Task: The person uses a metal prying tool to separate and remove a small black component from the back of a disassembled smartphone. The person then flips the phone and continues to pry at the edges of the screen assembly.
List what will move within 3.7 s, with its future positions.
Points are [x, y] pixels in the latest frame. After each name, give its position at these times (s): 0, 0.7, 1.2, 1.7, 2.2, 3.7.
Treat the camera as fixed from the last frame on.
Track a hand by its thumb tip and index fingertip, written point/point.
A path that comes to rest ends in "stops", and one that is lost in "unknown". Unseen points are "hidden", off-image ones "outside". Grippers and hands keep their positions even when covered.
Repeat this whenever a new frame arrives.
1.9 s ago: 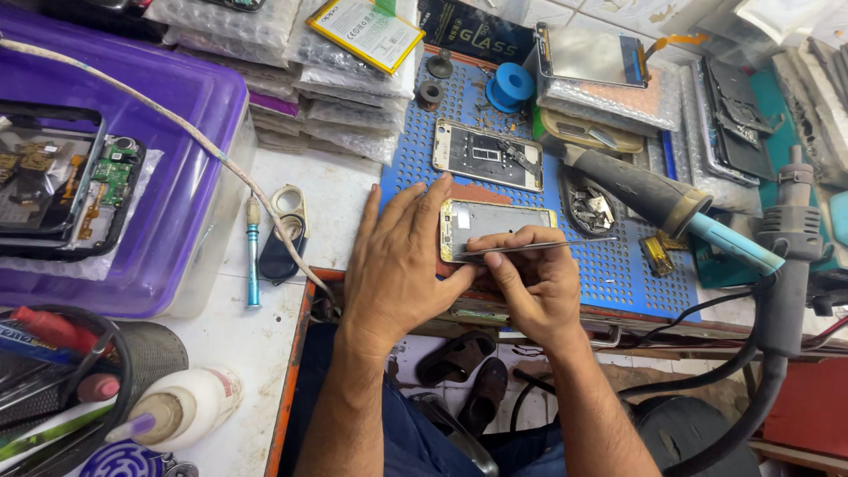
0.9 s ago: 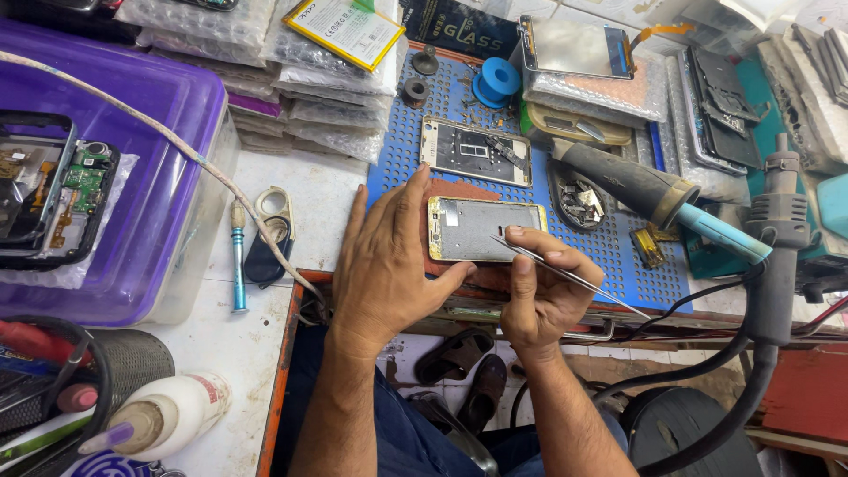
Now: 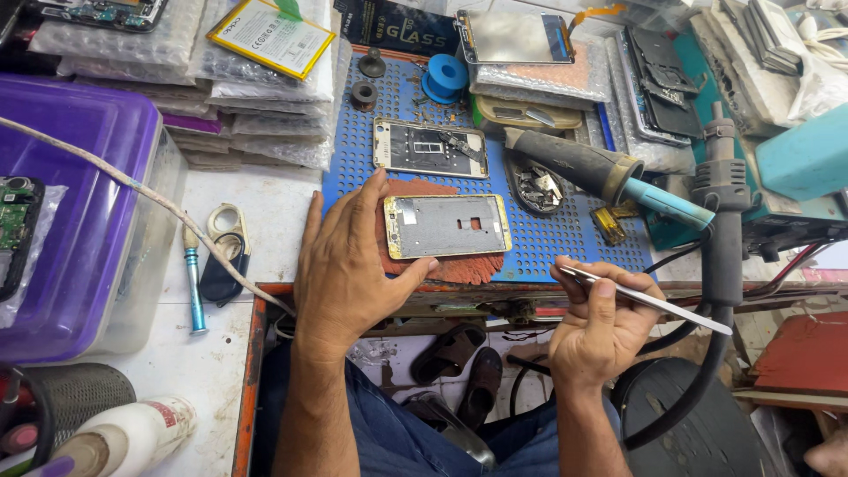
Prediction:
long metal tweezers (prying tool): [644, 298] [566, 222] [529, 225] [529, 227] [538, 233] [538, 233]
left hand: [433, 265]/[375, 169] [429, 266]/[368, 168] [420, 262]/[372, 171] [421, 263]/[373, 172] [423, 261]/[377, 171] [412, 260]/[381, 176]
right hand: [608, 281]/[629, 272] [562, 265]/[578, 241] [544, 260]/[554, 248] [542, 263]/[558, 241] [526, 350]/[549, 330] [460, 439]/[459, 413]

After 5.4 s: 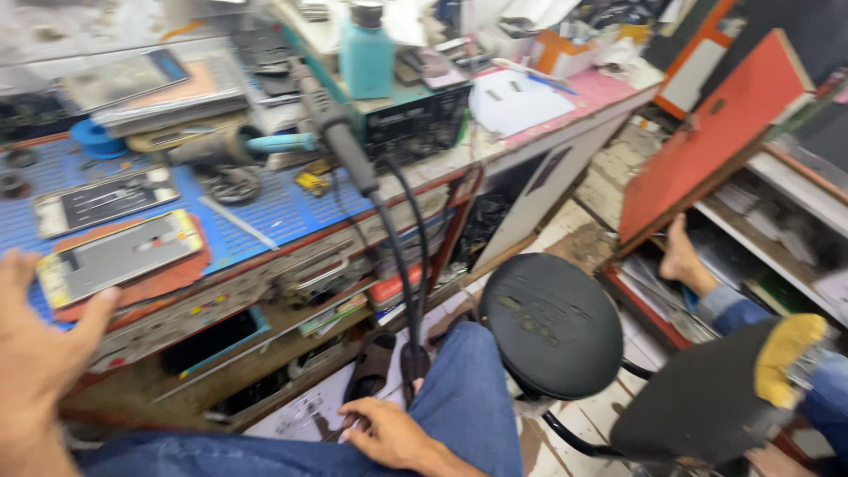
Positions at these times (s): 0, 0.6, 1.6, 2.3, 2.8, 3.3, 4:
long metal tweezers (prying tool): [238, 223] [209, 227] [297, 218] [271, 172] [136, 238] [142, 266] [141, 277]
right hand: [346, 435]/[341, 414] [212, 240]/[204, 217] [262, 230]/[271, 220] [237, 212]/[234, 200] [99, 269]/[93, 254] [97, 297]/[86, 270] [91, 301]/[86, 277]

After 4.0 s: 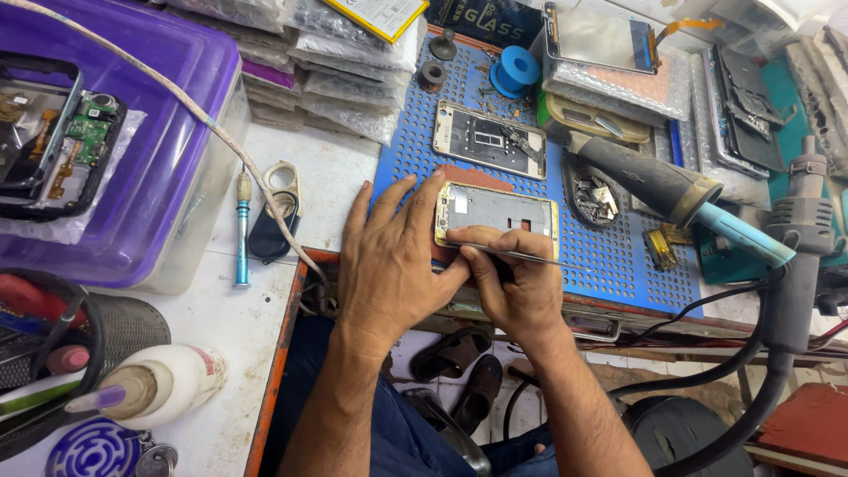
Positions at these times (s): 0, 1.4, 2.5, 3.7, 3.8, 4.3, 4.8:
long metal tweezers (prying tool): [517, 256] [566, 227] [334, 170] stops
left hand: [469, 258]/[435, 168] [471, 255]/[433, 171] [471, 258]/[416, 160] [468, 251]/[427, 164] stops
right hand: [469, 249]/[503, 240] [493, 227]/[515, 209] [573, 126]/[580, 122] [464, 198]/[463, 182] [464, 199]/[462, 184] [468, 201]/[466, 186] [465, 206]/[464, 193]

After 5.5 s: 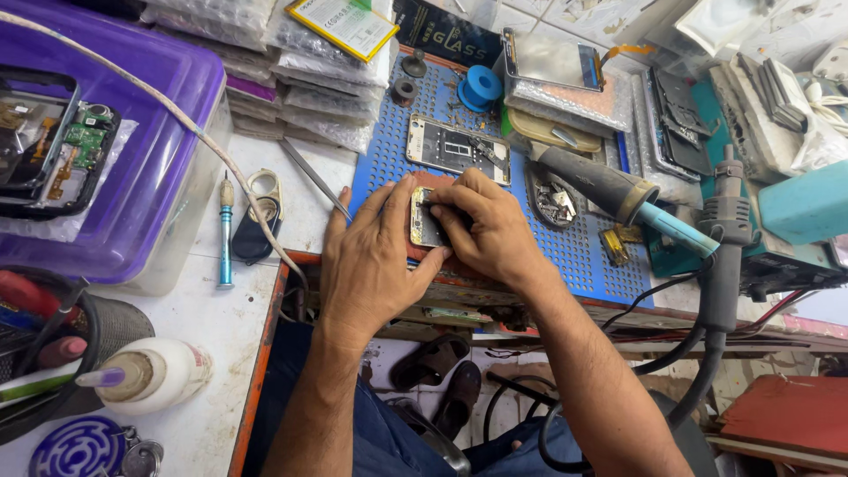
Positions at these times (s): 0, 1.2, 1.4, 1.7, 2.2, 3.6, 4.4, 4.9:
small black piece: [432, 208] hidden hidden [400, 217] [419, 226] [419, 239] [413, 239] [407, 241]
right hand: [436, 218]/[434, 205] [170, 333]/[136, 313] [233, 252]/[206, 224] [409, 222]/[400, 205] [428, 225]/[424, 214] [430, 237]/[426, 226] [426, 246]/[421, 238] [421, 246]/[417, 238]

